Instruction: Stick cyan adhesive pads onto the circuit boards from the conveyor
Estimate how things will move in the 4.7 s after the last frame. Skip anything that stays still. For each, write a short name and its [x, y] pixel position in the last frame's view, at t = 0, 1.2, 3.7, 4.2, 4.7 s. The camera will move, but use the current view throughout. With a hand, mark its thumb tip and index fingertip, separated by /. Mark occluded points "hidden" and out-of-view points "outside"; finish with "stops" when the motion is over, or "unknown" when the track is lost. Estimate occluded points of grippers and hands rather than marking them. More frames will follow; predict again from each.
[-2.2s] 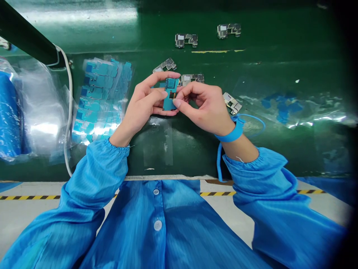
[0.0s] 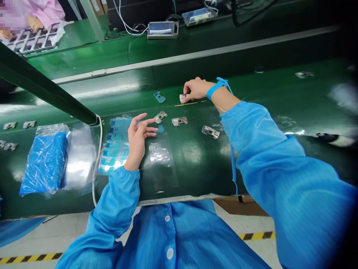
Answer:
circuit board: [185, 98] [162, 122] [153, 130] [156, 132] [155, 136]
left hand: [148, 120]/[146, 116] [155, 129]/[152, 127] [169, 138]/[163, 132] [170, 140]/[165, 134] [156, 125]/[162, 125]
right hand: [184, 103]/[187, 97] [166, 124]/[164, 120] unknown

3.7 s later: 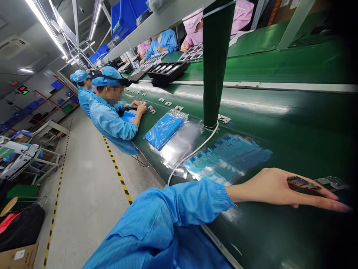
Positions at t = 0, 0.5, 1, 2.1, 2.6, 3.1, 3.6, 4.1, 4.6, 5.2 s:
circuit board: [302, 185] [305, 191] [294, 194] [327, 205] [331, 207] [330, 207] [329, 207] [330, 208] [333, 210] [325, 207]
cyan adhesive pad: hidden hidden hidden [340, 209] [335, 209] [337, 210] [335, 209] [335, 210] [335, 211] [331, 209]
left hand: [339, 224]/[331, 206] [338, 228]/[332, 210] [324, 187]/[333, 194] [350, 194]/outside [354, 197]/outside [352, 196]/outside [352, 195]/outside [347, 194]/outside [348, 195]/outside [344, 211]/[346, 194]

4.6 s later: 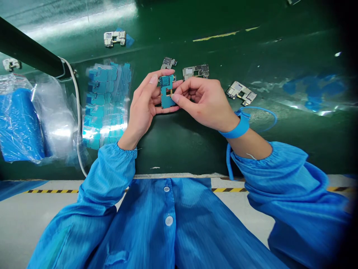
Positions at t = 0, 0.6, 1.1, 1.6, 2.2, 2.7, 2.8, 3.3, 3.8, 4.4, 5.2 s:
circuit board: [168, 92] [167, 92] [167, 89] [165, 83] [161, 82] [161, 89] [190, 19] [208, 6] outside stops
circuit board: [115, 38] [115, 38] [115, 38] [115, 38] [115, 38] [115, 38] [115, 38] [134, 18] [17, 112] [63, 182] [193, 90]
cyan adhesive pad: [167, 92] [167, 92] [167, 89] [165, 83] [161, 82] [161, 89] [189, 17] [207, 5] outside stops
clear strip of cyan pads: hidden hidden hidden hidden hidden hidden hidden hidden [100, 110] [170, 127] [174, 137]
left hand: [158, 74]/[173, 74] [167, 88]/[166, 72] [165, 88]/[154, 66] [168, 92]/[156, 61] [160, 79]/[158, 58] [169, 77]/[159, 65] [148, 67]/[138, 55] [139, 73]/[133, 61] [28, 108]/[39, 90] [66, 179]/[81, 169] [192, 86]/[183, 84]
right hand: [166, 100]/[177, 100] [167, 101]/[176, 101] [173, 90]/[178, 94] [186, 77]/[184, 81] [182, 79]/[181, 83] [162, 101]/[171, 113] [184, 27]/[181, 61] [140, 36]/[144, 25] [75, 110]/[83, 99] [179, 157]/[171, 141] [181, 159]/[175, 149]

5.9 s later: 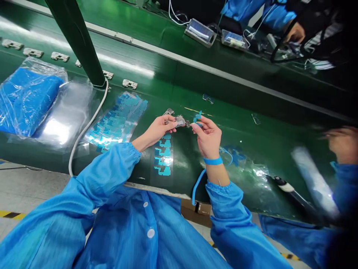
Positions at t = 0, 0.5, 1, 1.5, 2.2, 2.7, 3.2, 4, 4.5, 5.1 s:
circuit board: [178, 122] [176, 118] [175, 116] [178, 119] [182, 128] [180, 128] [181, 126] [183, 129] stops
cyan adhesive pad: [197, 118] [192, 124] [193, 123] [196, 124] [189, 124] [187, 124] [191, 126] [182, 129] stops
left hand: [180, 124]/[176, 124] [177, 116]/[175, 118] [178, 116]/[176, 104] [184, 126]/[178, 110] [190, 129]/[181, 125] [189, 130]/[179, 129] [183, 121]/[182, 118] [182, 120]/[185, 120] stops
right hand: [191, 124]/[195, 119] [191, 128]/[193, 127] [194, 129]/[194, 126] [194, 129]/[194, 128] [188, 131]/[190, 128] [188, 131]/[188, 134] [193, 130]/[191, 135] [184, 134]/[184, 139] stops

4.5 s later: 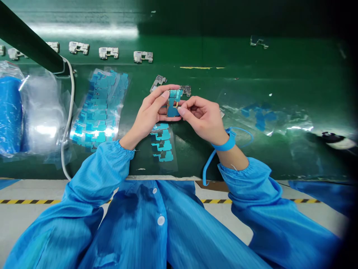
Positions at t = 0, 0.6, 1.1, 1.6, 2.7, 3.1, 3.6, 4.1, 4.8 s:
circuit board: [174, 103] [173, 105] [174, 107] [173, 107] [177, 106] [181, 103] [186, 100] [187, 100] [191, 96]
cyan adhesive pad: [174, 103] [173, 106] [173, 108] [173, 108] [177, 106] [181, 103] [185, 101] [185, 100] [191, 96]
left hand: [170, 90]/[179, 88] [170, 90]/[179, 89] [170, 90]/[178, 87] [172, 91]/[178, 89] [172, 90]/[179, 90] [179, 103]/[180, 89] [181, 106]/[179, 89] stops

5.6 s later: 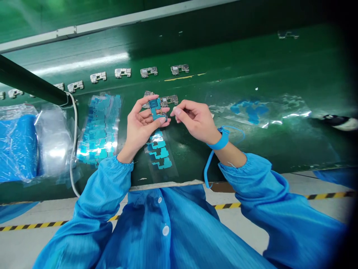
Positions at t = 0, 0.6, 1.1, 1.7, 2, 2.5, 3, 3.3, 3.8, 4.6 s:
circuit board: [158, 110] [159, 116] [203, 45] [210, 53] stops
circuit board: [149, 72] [149, 72] [149, 72] [153, 68] [124, 85] [138, 113] [149, 122] [154, 124] [150, 129] [156, 120]
cyan adhesive pad: [157, 110] [159, 116] [203, 45] [210, 53] stops
cyan adhesive pad: [163, 164] [163, 164] [163, 164] [163, 164] [163, 164] [163, 164] [163, 164] [155, 167] [163, 106] [171, 111]
left hand: [168, 120]/[157, 98] [163, 111]/[156, 106] [151, 104]/[151, 98] [137, 103]/[139, 97] [147, 103]/[142, 95] [147, 103]/[148, 98] [160, 113]/[161, 103] [165, 116]/[165, 110] [168, 117]/[165, 118] [164, 114]/[162, 105]
right hand: [172, 110]/[173, 119] [163, 123]/[167, 125] [205, 62]/[206, 72] [156, 76]/[159, 68] [137, 77]/[140, 76] [150, 104]/[159, 103] [164, 166]/[156, 153] [166, 161]/[157, 160] [163, 114]/[172, 112] [171, 117]/[177, 119]

